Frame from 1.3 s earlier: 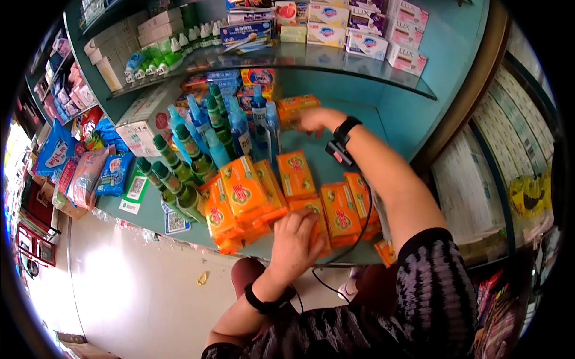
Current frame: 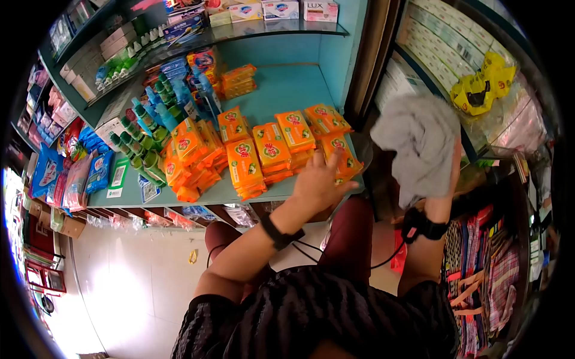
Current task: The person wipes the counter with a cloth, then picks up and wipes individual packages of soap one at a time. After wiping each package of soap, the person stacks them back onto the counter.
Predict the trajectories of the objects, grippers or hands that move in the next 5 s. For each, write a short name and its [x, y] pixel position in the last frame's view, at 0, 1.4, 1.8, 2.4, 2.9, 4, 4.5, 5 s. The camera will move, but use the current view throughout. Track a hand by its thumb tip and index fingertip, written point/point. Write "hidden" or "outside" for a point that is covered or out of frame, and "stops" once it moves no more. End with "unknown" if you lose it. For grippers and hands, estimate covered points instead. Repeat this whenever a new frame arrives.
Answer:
gray cloth: [418, 144] [353, 145] [352, 170] [309, 206] [308, 188] [282, 212] [293, 201] [267, 190]
orange soap package: [341, 157] [339, 187] [329, 179] [305, 160] [276, 174] [246, 209] [246, 211] [247, 198]
left hand: [350, 183]/[336, 150] [348, 215]/[335, 163] [318, 185]/[328, 168] [276, 166]/[277, 153] [300, 201]/[259, 149] [213, 190]/[254, 182] [216, 188]/[252, 182] [217, 181]/[252, 166]
right hand: [454, 144]/[446, 122] [390, 146]/[377, 133] [372, 154]/[352, 138] [319, 190]/[311, 160] [286, 216]/[283, 187] [281, 224]/[273, 199] [289, 204]/[282, 179] [249, 188]/[254, 172]

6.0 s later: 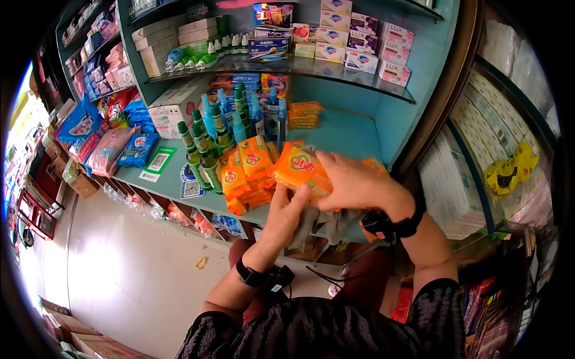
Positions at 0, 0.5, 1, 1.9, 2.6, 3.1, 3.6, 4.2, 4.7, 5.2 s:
gray cloth: [319, 223] [318, 177] [319, 172] [319, 169] [320, 174] [325, 180] [327, 187] [393, 224] [350, 227] [333, 244]
orange soap package: [303, 171] [321, 112] [303, 97] [303, 101] stops
orange soap package: [370, 232] [370, 232] [370, 232] [370, 232] [370, 232] [378, 224] [383, 228] [377, 237] [369, 248] [363, 257]
left hand: [303, 183]/[302, 165] [299, 174]/[294, 157] [301, 185]/[292, 164] [301, 187]/[293, 163] [298, 186]/[294, 167] [297, 187]/[296, 174] [303, 193]/[298, 178] [389, 245]/[400, 219] [355, 205]/[351, 193] [346, 221]/[346, 210]
right hand: [313, 203]/[319, 158] [330, 106]/[326, 109] [306, 99]/[308, 89] [308, 113]/[308, 96] [330, 107]/[326, 103] [389, 220]/[404, 206] [386, 229]/[393, 226] [410, 215]/[387, 203] [364, 249]/[368, 221] [362, 263]/[357, 242]

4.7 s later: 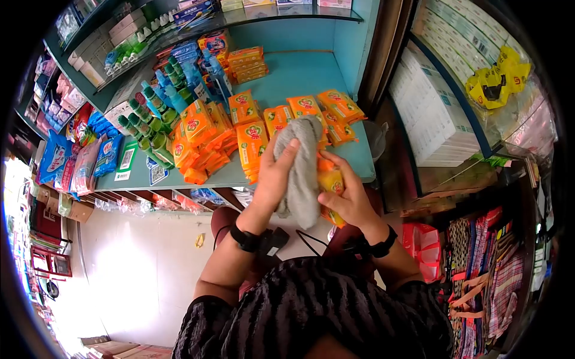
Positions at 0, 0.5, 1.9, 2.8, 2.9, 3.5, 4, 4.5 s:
gray cloth: [300, 169] [284, 193] [298, 198] [328, 136] [328, 138] [277, 173] [303, 167] [350, 148]
orange soap package: [331, 189] [324, 201] [317, 181] [297, 161] [296, 162] [246, 148] [263, 168] [268, 157]
left hand: [297, 142]/[295, 130] [290, 163]/[294, 151] [325, 190]/[307, 155] [336, 184]/[263, 127] [332, 182]/[266, 125] [233, 143]/[284, 133] [245, 158]/[273, 149] [250, 145]/[266, 138]
right hand: [319, 192]/[322, 158] [319, 209]/[310, 185] [331, 155]/[327, 135] [323, 158]/[331, 115] [323, 157]/[326, 120] [269, 213]/[265, 192] [300, 161]/[310, 118] [347, 145]/[353, 113]

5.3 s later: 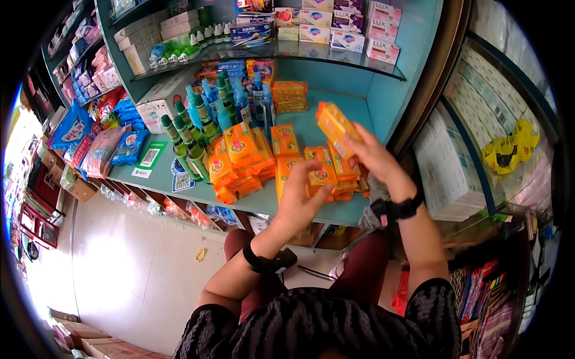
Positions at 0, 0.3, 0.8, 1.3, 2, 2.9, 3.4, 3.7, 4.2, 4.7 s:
gray cloth: [375, 199] [375, 199] [375, 199] [375, 199] [379, 196] [357, 235] [361, 218] [403, 214] [352, 244] [353, 229]
orange soap package: [339, 131] [309, 109] [299, 128] [305, 133] stops
orange soap package: [371, 154] [371, 154] [371, 154] [371, 154] [371, 154] [371, 154] [385, 167] [370, 166] [345, 198] [322, 207]
left hand: [329, 186]/[320, 165] [316, 193]/[308, 170] unknown
right hand: [342, 136]/[339, 128] [313, 119]/[313, 105] [308, 138]/[302, 121] [311, 136]/[304, 124] [376, 191]/[378, 159] [375, 164]/[386, 146] [406, 174]/[390, 159] [389, 203]/[371, 185] [348, 228]/[362, 192] [369, 216]/[376, 185]

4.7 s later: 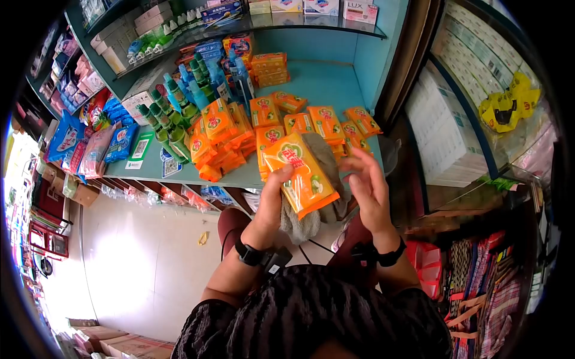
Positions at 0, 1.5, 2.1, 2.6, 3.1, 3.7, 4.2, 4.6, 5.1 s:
gray cloth: [319, 193] [330, 155] [345, 157] [323, 183] [320, 192] [308, 206] [294, 215] [284, 161] [285, 154]
orange soap package: [300, 174] [318, 199] [309, 190] [285, 167] [287, 171] [283, 173] [277, 159] [296, 101] [283, 88]
left hand: [288, 166]/[305, 157] [326, 206]/[328, 183] [308, 185]/[315, 161] [262, 148]/[278, 135] [252, 159]/[283, 144] [253, 162]/[282, 150] [277, 156]/[275, 141] [281, 146]/[260, 121] [274, 142]/[257, 119]
right hand: [348, 180]/[355, 146] [342, 168]/[333, 133] [363, 158]/[356, 136] [331, 197]/[327, 171] [327, 197]/[325, 164] [316, 198]/[324, 147] [292, 201]/[300, 137] [320, 108]/[315, 89] [285, 93]/[292, 76]

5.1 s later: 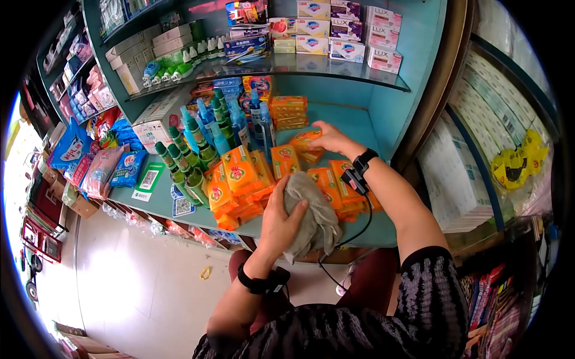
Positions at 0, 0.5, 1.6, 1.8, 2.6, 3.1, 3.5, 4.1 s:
gray cloth: [311, 214] [312, 217] [314, 219] [311, 220] [315, 250] [309, 273] [330, 264] [354, 264]
orange soap package: hidden hidden [387, 175] [397, 171] [349, 248] [346, 263] [338, 249] [343, 242]
left hand: [302, 203]/[286, 177] [304, 203]/[286, 178] [306, 210]/[286, 184] [307, 212]/[283, 185] [321, 227]/[330, 201] [321, 230]/[339, 232] [325, 231]/[344, 230] [334, 251]/[336, 219]
right hand: [308, 144]/[314, 125] [312, 147]/[314, 137] [388, 179]/[392, 175] [406, 180]/[403, 172] [362, 261]/[349, 228] [355, 277]/[344, 245] [355, 261]/[360, 226] [367, 254]/[366, 214]

